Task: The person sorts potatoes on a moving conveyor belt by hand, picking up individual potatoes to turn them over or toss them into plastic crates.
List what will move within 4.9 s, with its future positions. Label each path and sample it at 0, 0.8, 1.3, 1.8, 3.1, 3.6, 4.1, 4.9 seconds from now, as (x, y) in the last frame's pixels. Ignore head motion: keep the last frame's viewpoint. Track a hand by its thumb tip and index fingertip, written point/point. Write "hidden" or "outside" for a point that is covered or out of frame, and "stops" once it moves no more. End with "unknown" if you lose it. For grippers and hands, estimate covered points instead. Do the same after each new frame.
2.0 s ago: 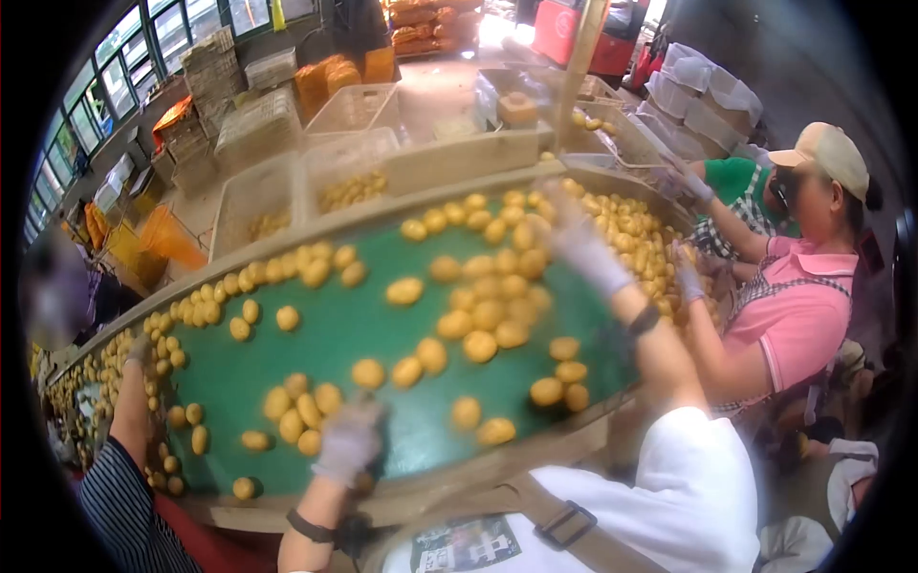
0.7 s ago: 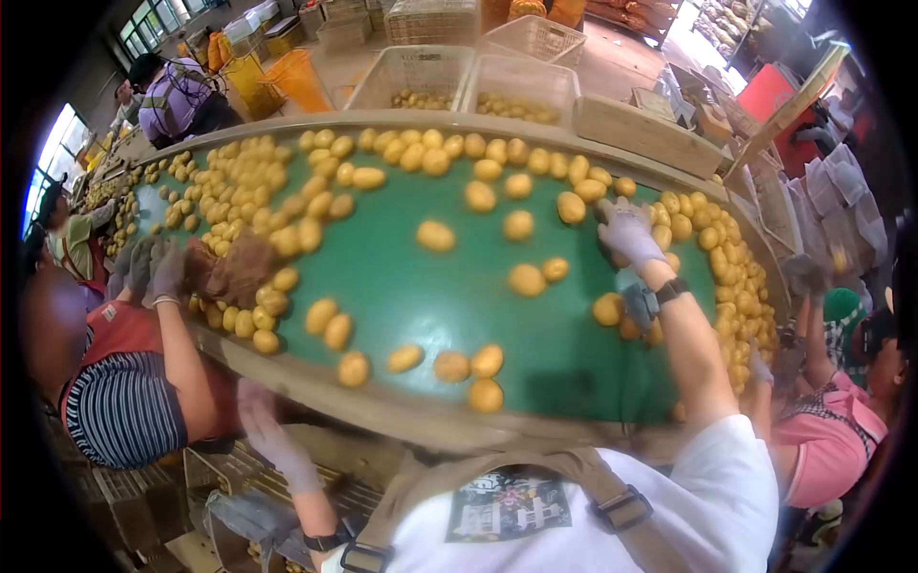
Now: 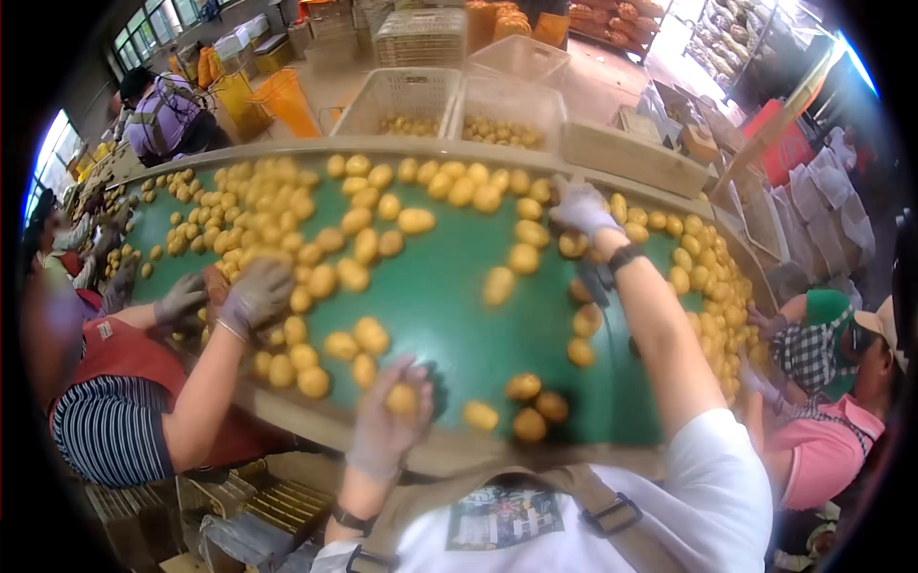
left hand: (389, 377)/(406, 355) (373, 386)/(402, 329) (276, 359)/(286, 330) (243, 387)/(265, 361) (249, 460)/(261, 470) (226, 403)/(235, 389) (189, 415)/(172, 390) (319, 377)/(327, 348)
right hand: (555, 210)/(552, 185) (682, 251)/(732, 181) (470, 362)/(468, 325) (378, 309)/(376, 270) (530, 325)/(539, 287) (568, 287)/(608, 260) (517, 222)/(514, 197) (479, 179)/(488, 164)

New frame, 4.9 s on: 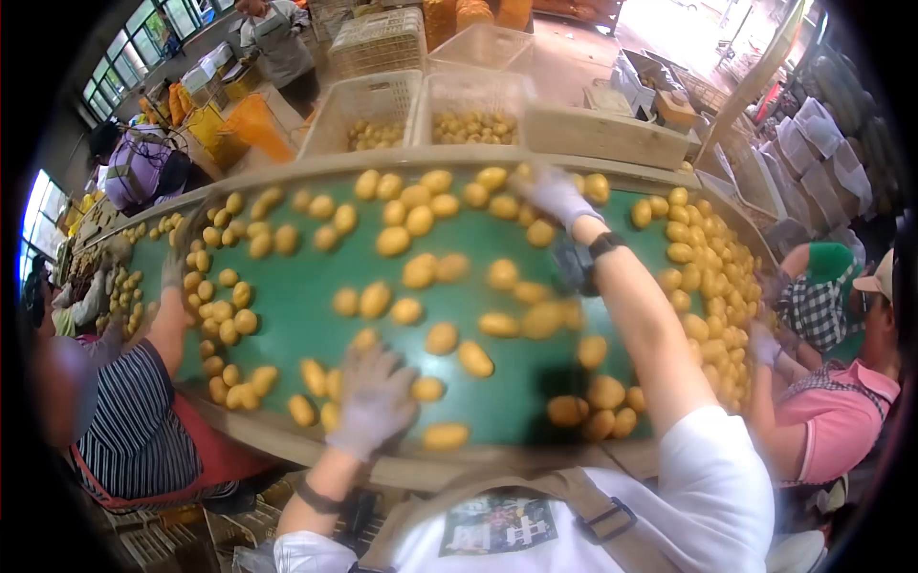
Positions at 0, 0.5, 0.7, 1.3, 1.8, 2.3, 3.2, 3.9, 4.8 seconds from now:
yellow potato: (525, 175) (540, 245) (588, 276) hidden hidden hidden hidden hidden hidden
left hand: (408, 400)/(412, 372) (422, 388)/(414, 346) (480, 369)/(491, 324) (470, 382)/(482, 339) (519, 434)/(543, 402) (457, 428)/(456, 392) (468, 412)/(466, 388) (406, 388)/(404, 349) (420, 399)/(440, 380)
right hand: (521, 192)/(525, 176) (528, 260)/(525, 248) (574, 283)/(577, 260) (786, 226)/(800, 205) (651, 424)/(649, 403) (662, 346)/(662, 311) (708, 238)/(717, 229) (688, 382)/(716, 353) (480, 311)/(482, 266)

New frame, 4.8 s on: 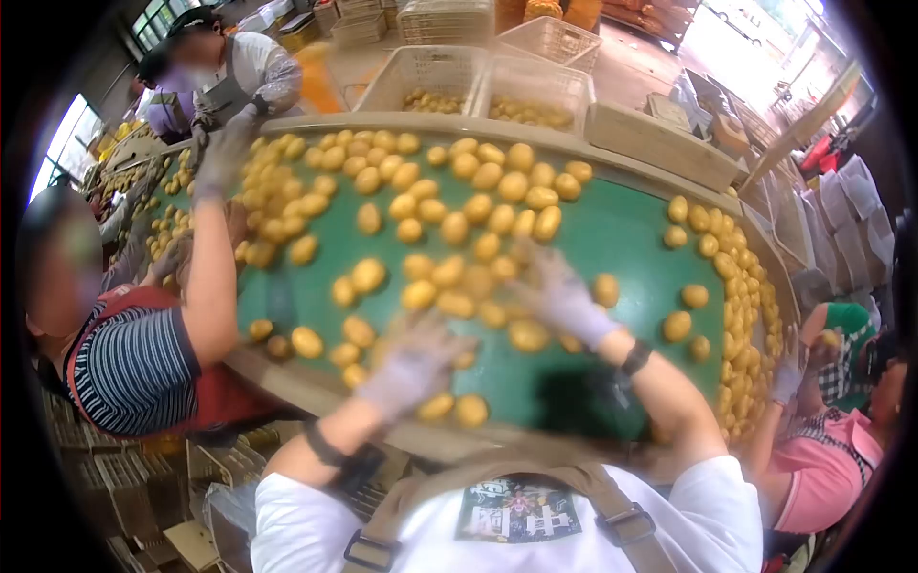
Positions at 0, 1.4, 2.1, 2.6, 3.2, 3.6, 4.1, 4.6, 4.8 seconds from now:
yellow potato: hidden hidden (475, 268) (867, 273) hidden hidden hidden hidden hidden
left hand: (442, 364)/(466, 348) (472, 343)/(483, 329) (450, 429)/(464, 418) (400, 377)/(407, 348) (353, 327)/(362, 295) (524, 394)/(554, 371) (332, 310)/(336, 279) (399, 382)/(406, 340) (423, 394)/(435, 382)
right hand: (517, 288)/(525, 246) (566, 287)/(566, 258) (478, 307)/(479, 285) (831, 267)/(849, 251) (674, 229)/(685, 206) (584, 227)/(606, 197) (578, 177)/(581, 165) (599, 212)/(605, 200) (595, 243)/(606, 225)

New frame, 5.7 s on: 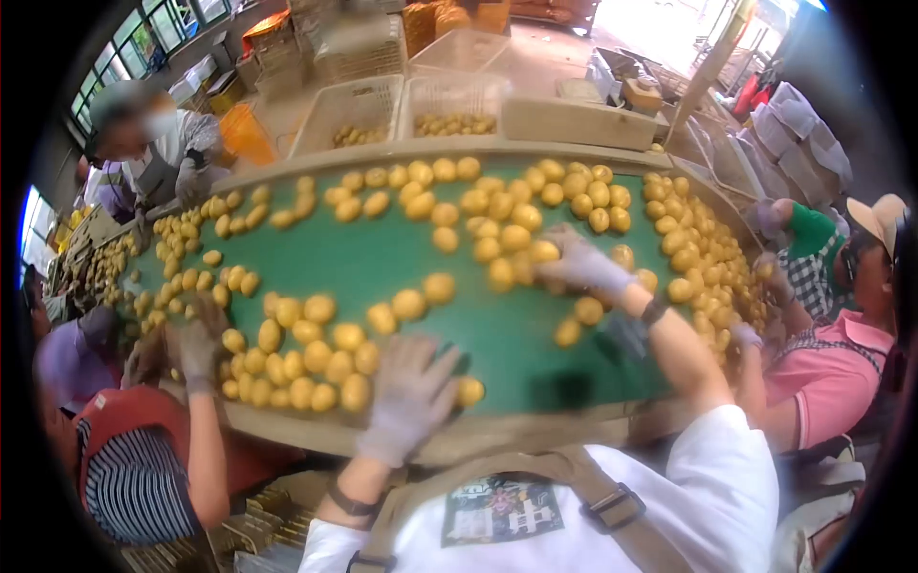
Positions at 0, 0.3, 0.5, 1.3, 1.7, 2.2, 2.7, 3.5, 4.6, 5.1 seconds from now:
oval yellow potato: (544, 254) (546, 275) (594, 236) hidden hidden hidden hidden hidden hidden hidden
brownish yellow potato: hidden hidden hidden hidden hidden hidden hidden hidden (476, 246) (532, 251)
left hand: (443, 382)/(445, 352) (466, 397)/(472, 370) (419, 387)/(420, 365) (466, 357)/(485, 326) (435, 373)/(436, 341) (360, 360)/(362, 345) (432, 406)/(438, 379) (324, 386)/(314, 361) (364, 407)/(355, 382) (360, 414)/(352, 386)
right hand: (537, 267)/(540, 250) (544, 295)/(545, 266) (581, 248)/(592, 209) (561, 240)/(556, 210) (707, 141)/(717, 132) (569, 312)/(565, 287) (558, 288)/(549, 252) (488, 230)/(496, 213) (490, 247)/(465, 235) (533, 271)/(530, 227)

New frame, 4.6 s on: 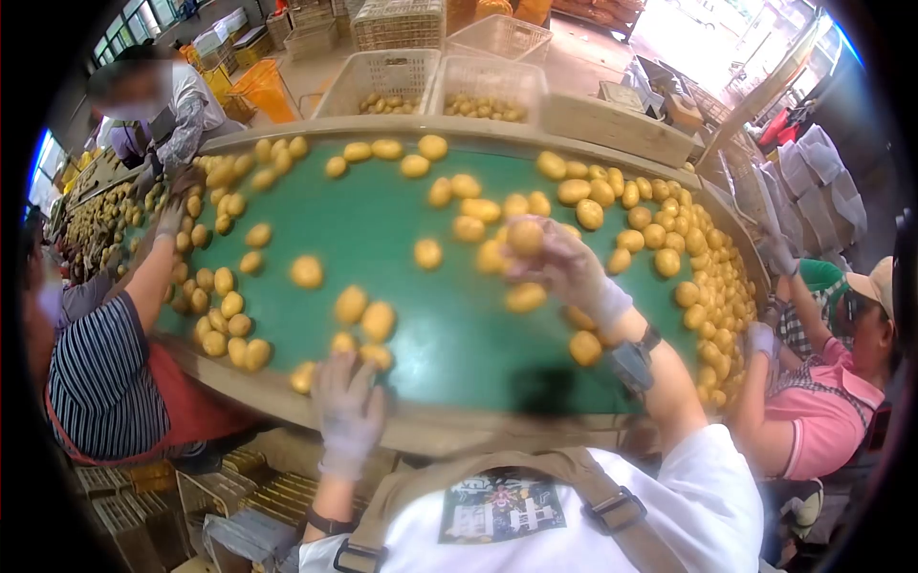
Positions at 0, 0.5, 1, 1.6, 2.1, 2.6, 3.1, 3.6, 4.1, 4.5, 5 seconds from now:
brownish yellow potato: (525, 238) (576, 251) hidden hidden hidden hidden hidden hidden hidden hidden hidden
left hand: (377, 390)/(370, 362) (370, 397)/(365, 367) (356, 390)/(357, 364) (383, 391)/(383, 375) (345, 394)/(340, 374) (330, 403)/(325, 377) (303, 393)/(292, 366) (259, 391)/(255, 367) (249, 403)/(246, 377) (264, 414)/(264, 388) (321, 418)/(337, 381)
right hand: (541, 241)/(514, 225) (575, 272)/(578, 227) (597, 240)/(610, 218) (564, 238)/(567, 213) (537, 349)/(527, 318) (476, 256)/(467, 225) (401, 161)/(409, 139) (387, 385)/(374, 343) (636, 261)/(662, 254) (528, 281)/(535, 248) (358, 422)/(351, 371)

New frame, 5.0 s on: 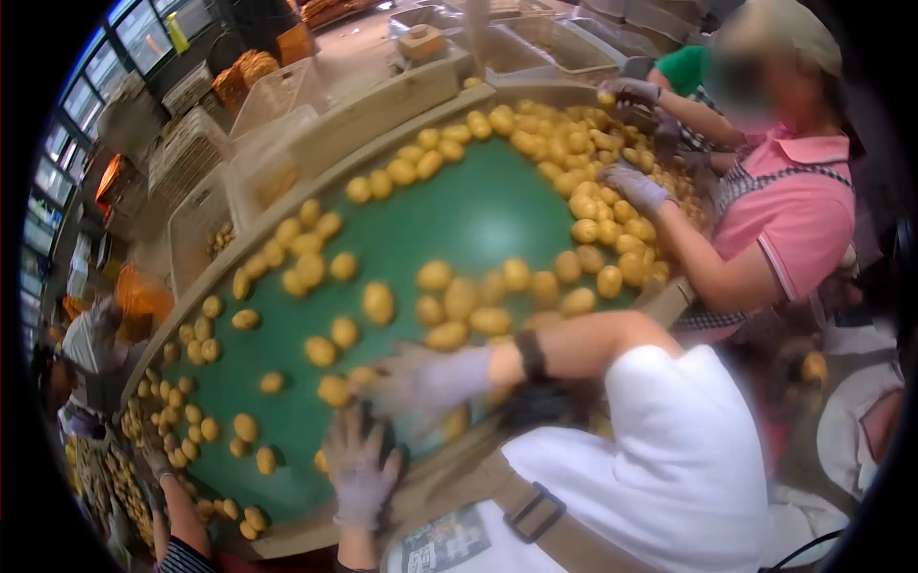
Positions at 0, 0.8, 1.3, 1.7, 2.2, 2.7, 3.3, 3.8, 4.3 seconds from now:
yellow potato: hidden hidden hidden (311, 232) (400, 279) hidden hidden hidden hidden
pair of yellow potatoes: hidden hidden hidden hidden hidden hidden (387, 199) (363, 218) outside
left hand: (390, 454)/(377, 419) (336, 479)/(308, 457) (326, 459)/(302, 443) (314, 461)/(287, 445) (332, 474)/(308, 457) (338, 478)/(317, 461) (343, 478)/(318, 460) (338, 478)/(317, 462) (336, 469)/(317, 453)
right hand: (413, 432)/(380, 404) (456, 228)/(444, 207) (342, 189)/(340, 165) (315, 244)/(298, 220) (409, 300)/(394, 276) (431, 130)/(439, 97) (386, 200)/(385, 186) (360, 234)/(356, 214) (495, 12)/outside

